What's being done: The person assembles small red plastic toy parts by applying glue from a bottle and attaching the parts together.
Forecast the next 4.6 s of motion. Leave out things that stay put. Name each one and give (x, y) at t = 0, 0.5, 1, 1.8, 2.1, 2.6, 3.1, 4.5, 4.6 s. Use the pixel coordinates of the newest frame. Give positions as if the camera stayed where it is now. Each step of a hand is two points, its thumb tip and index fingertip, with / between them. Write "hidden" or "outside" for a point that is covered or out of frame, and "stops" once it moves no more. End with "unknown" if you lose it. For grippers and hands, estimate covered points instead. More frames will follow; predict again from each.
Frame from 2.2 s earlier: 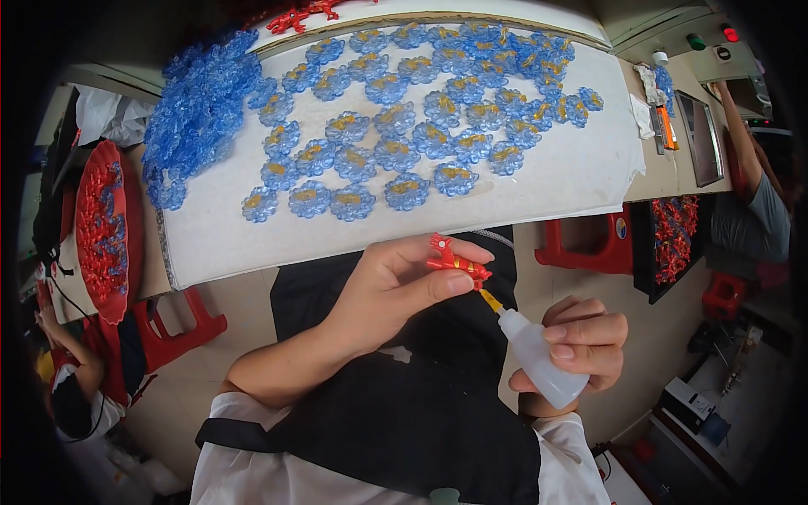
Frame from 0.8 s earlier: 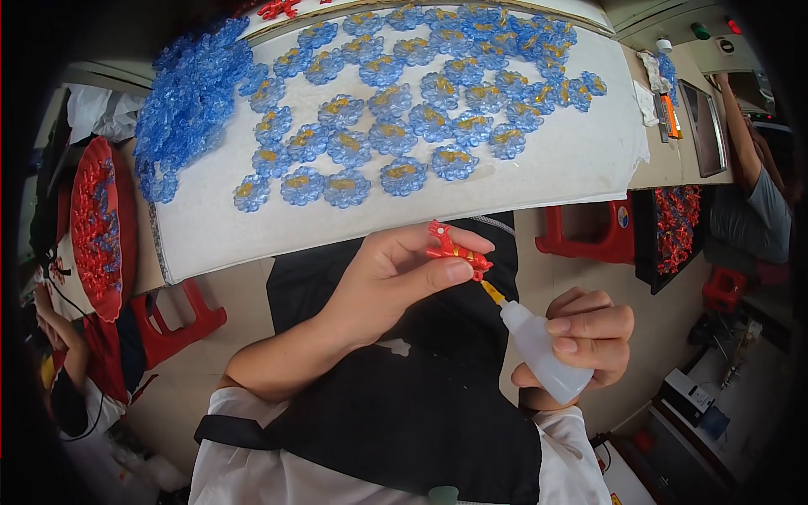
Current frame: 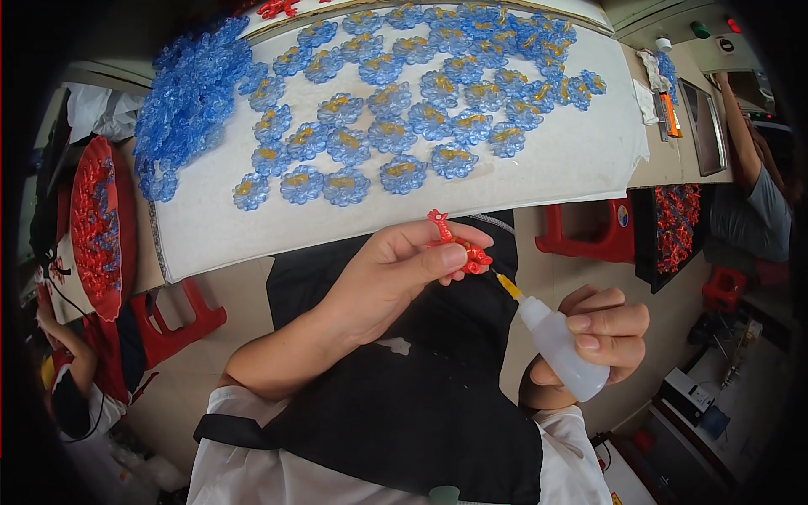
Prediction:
white glue bottle with yellow nozzle: (562, 348) (551, 340) (589, 334) (627, 140) (617, 133) (608, 185) (580, 280) (545, 303) (544, 303)
red plastic toy animal: (465, 252) (465, 255) (466, 254) (439, 209) (441, 194) (439, 199) (435, 252) (463, 278) (462, 278)
blue flower-shaped base with gold mark: hidden hidden hidden hidden hidden hidden (523, 280) (486, 306) (485, 306)
left hand: (458, 250)/(482, 240) (457, 243)/(487, 244) (452, 235)/(484, 243) (430, 205)/(460, 193) (430, 192)/(459, 180) (428, 199)/(453, 186) (419, 252)/(450, 237) (460, 263)/(474, 268) (461, 266)/(474, 269)
right hand: (508, 377)/(575, 348) (495, 368)/(561, 331) (541, 360)/(607, 320) (616, 125)/(620, 105) (616, 148)/(617, 127) (603, 201)/(616, 186) (525, 284)/(529, 259) (498, 306)/(486, 288) (497, 304)/(485, 287)

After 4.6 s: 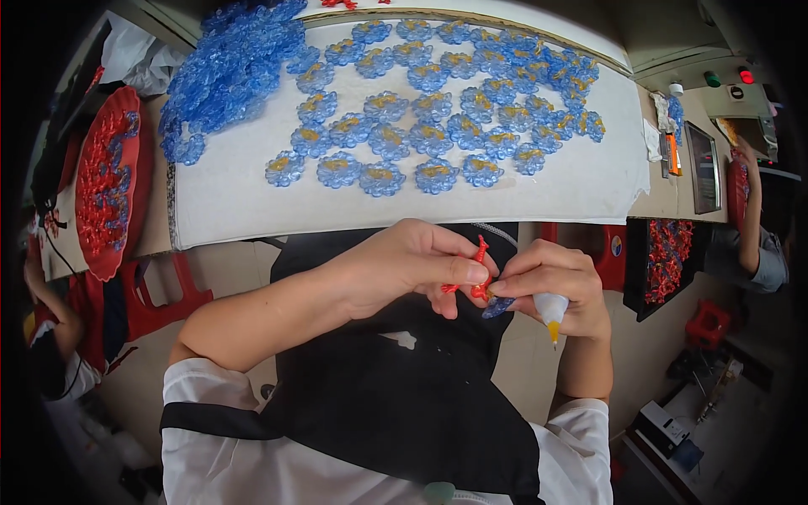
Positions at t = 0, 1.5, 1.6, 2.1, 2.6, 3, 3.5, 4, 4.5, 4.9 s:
white glue bottle with yellow nozzle: (550, 307) (547, 295) (542, 286) (546, 264) (585, 238) (584, 251) (565, 274) (566, 271) (549, 253) (541, 240)
red plastic toy animal: (478, 278) (482, 239) (476, 231) (460, 190) hidden hidden hidden hidden hidden hidden
blue flower-shaped base with gold mark: (497, 306) (496, 278) (491, 270) (490, 226) hidden hidden hidden hidden hidden hidden
translucent blue plastic base: hidden hidden hidden hidden hidden hidden hidden (228, 19) (287, 22) (186, 39)
left hand: (481, 265)/(488, 272) (473, 274)/(492, 246) (470, 270)/(489, 243) (464, 220)/(481, 191) (125, 142)/(123, 131) (133, 148)/(121, 133) (224, 28)/(236, 2) (218, 20)/outside (290, 20)/(302, 11) (185, 47)/(184, 33)
right hand: (507, 306)/(501, 287) (504, 274)/(503, 257) (501, 269)/(501, 253) (511, 237)/(514, 220) (558, 219)/(567, 203) (557, 230)/(568, 217) (532, 253)/(544, 238) (532, 247)/(546, 227) (512, 236)/(524, 220) (499, 224)/(510, 205)

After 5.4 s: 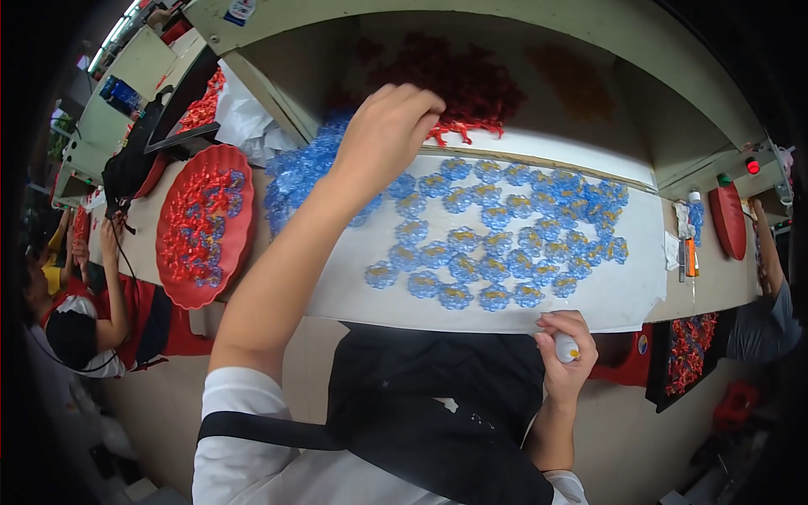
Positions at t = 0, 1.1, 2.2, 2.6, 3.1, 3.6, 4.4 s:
white glue bottle with yellow nozzle: (567, 348) (584, 366) (618, 388) (575, 409) (569, 407) (566, 406) (562, 414)
red plastic toy animal: hidden hidden (513, 305) (522, 332) (521, 333) (521, 334) (519, 344)
left hand: (432, 119)/(432, 108) (504, 128)/(493, 104) (503, 314)/(510, 289) (512, 346)/(518, 322) (511, 349)/(520, 324) (512, 349)/(521, 326) (511, 356)/(518, 334)
right hand: (537, 334)/(547, 320) (556, 348)/(569, 336) (607, 403)/(629, 374) (536, 428)/(588, 403) (530, 422)/(583, 401) (525, 420)/(577, 400) (521, 428)/(573, 409)

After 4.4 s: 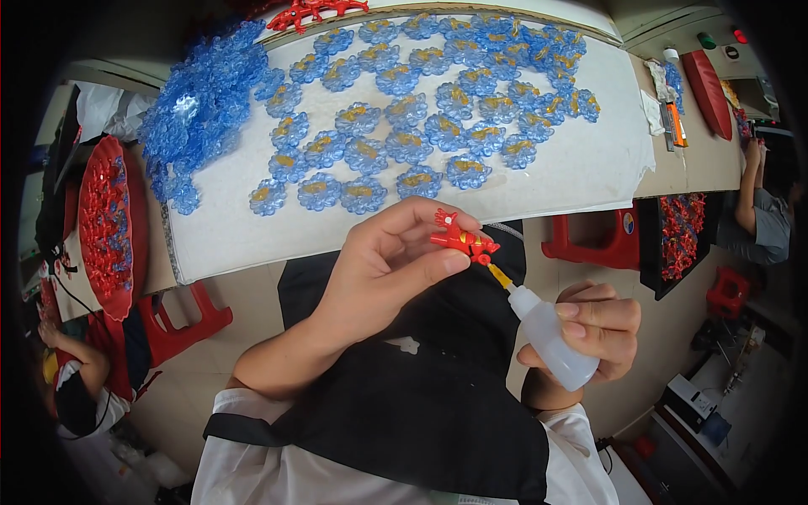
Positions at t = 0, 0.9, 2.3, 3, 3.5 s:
white glue bottle with yellow nozzle: (553, 336) hidden (611, 270) (554, 194) (538, 245)
red plastic toy animal: (463, 241) (391, 174) outside outside outside
orange lighter: (675, 125) (675, 125) (675, 125) (675, 125) (676, 107)
left hand: (461, 260)/(466, 225) (399, 185)/(406, 153) outside (568, 214)/(567, 170) (553, 265)/(544, 245)
right hand: (497, 363)/(568, 327) (609, 205)/(617, 176) (601, 280)/(616, 245) (600, 206)/(620, 185) (673, 118)/(683, 113)

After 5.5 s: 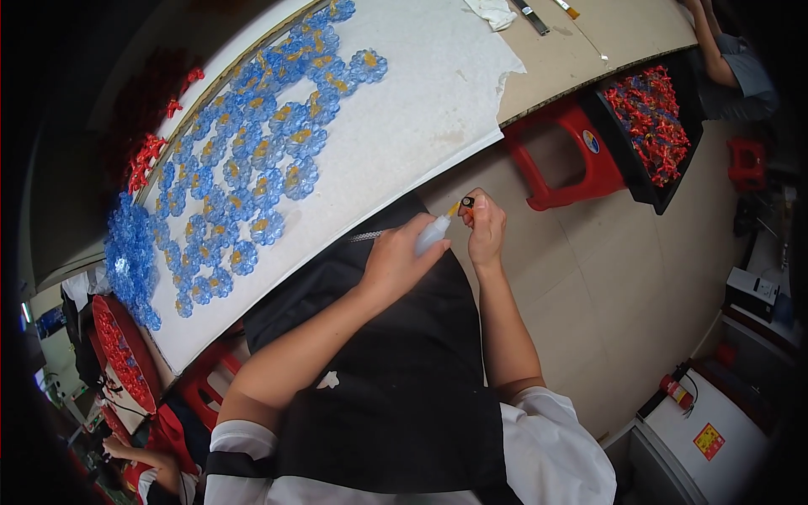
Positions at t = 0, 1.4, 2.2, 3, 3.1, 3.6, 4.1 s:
white glue bottle with yellow nozzle: (432, 235) (350, 266) (339, 302) (329, 317) (331, 317) (331, 318) (325, 307)
orange lighter: (467, 205) hidden (557, 18) stops
crumpled white tissue: hidden outside (345, 249) (360, 263) (358, 266) (365, 267) (484, 15)
left hand: (446, 244)/(435, 226) (348, 235)/(381, 217) (346, 253)/(364, 255) (340, 256)/(366, 272) (345, 257)/(367, 274) (348, 263)/(375, 284) (347, 252)/(361, 274)
right hand: (482, 195)/(465, 215) outside (371, 236)/(363, 227) (373, 252)/(365, 233) (372, 265)/(367, 241) (374, 270)/(379, 246) (502, 13)/(502, 3)

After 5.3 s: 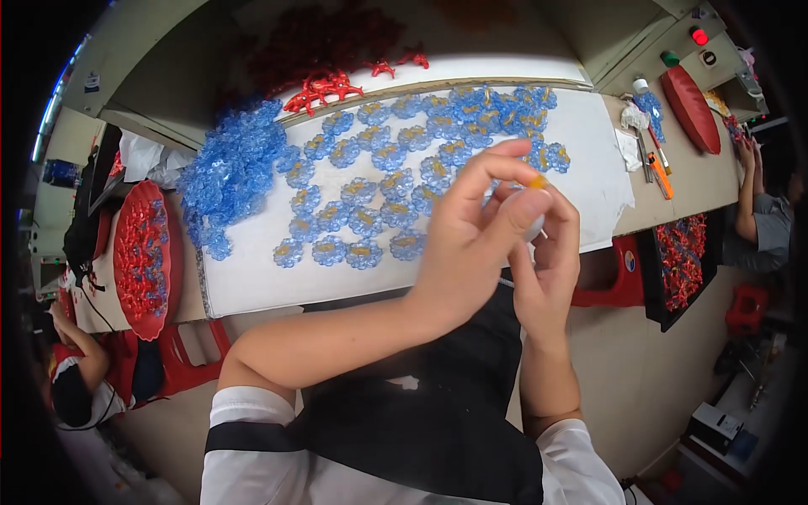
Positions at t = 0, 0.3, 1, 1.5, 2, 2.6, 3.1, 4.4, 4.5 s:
white glue bottle with yellow nozzle: (532, 217) (567, 235) (555, 271) (571, 288) (582, 316) (541, 340) (533, 346) (624, 273) (619, 221)
red plastic toy animal: (415, 59) (415, 59) (424, 67) (428, 228) (455, 276) (455, 279) (455, 280) (447, 276) (435, 275)
left hand: (533, 197)/(527, 176) (434, 45)/(435, 28) (430, 74)/(439, 50) (413, 206)/(425, 193) (441, 283)/(450, 254) (444, 295)/(453, 264) (444, 295)/(453, 264) (424, 272)/(449, 256) (413, 272)/(438, 255)
right hand: (503, 240)/(535, 184) (561, 244)/(573, 204) (549, 283)/(555, 241) (569, 300)/(576, 273) (581, 336)/(597, 295) (505, 367)/(563, 332) (494, 381)/(552, 339) (604, 270)/(635, 260) (600, 226)/(621, 201)

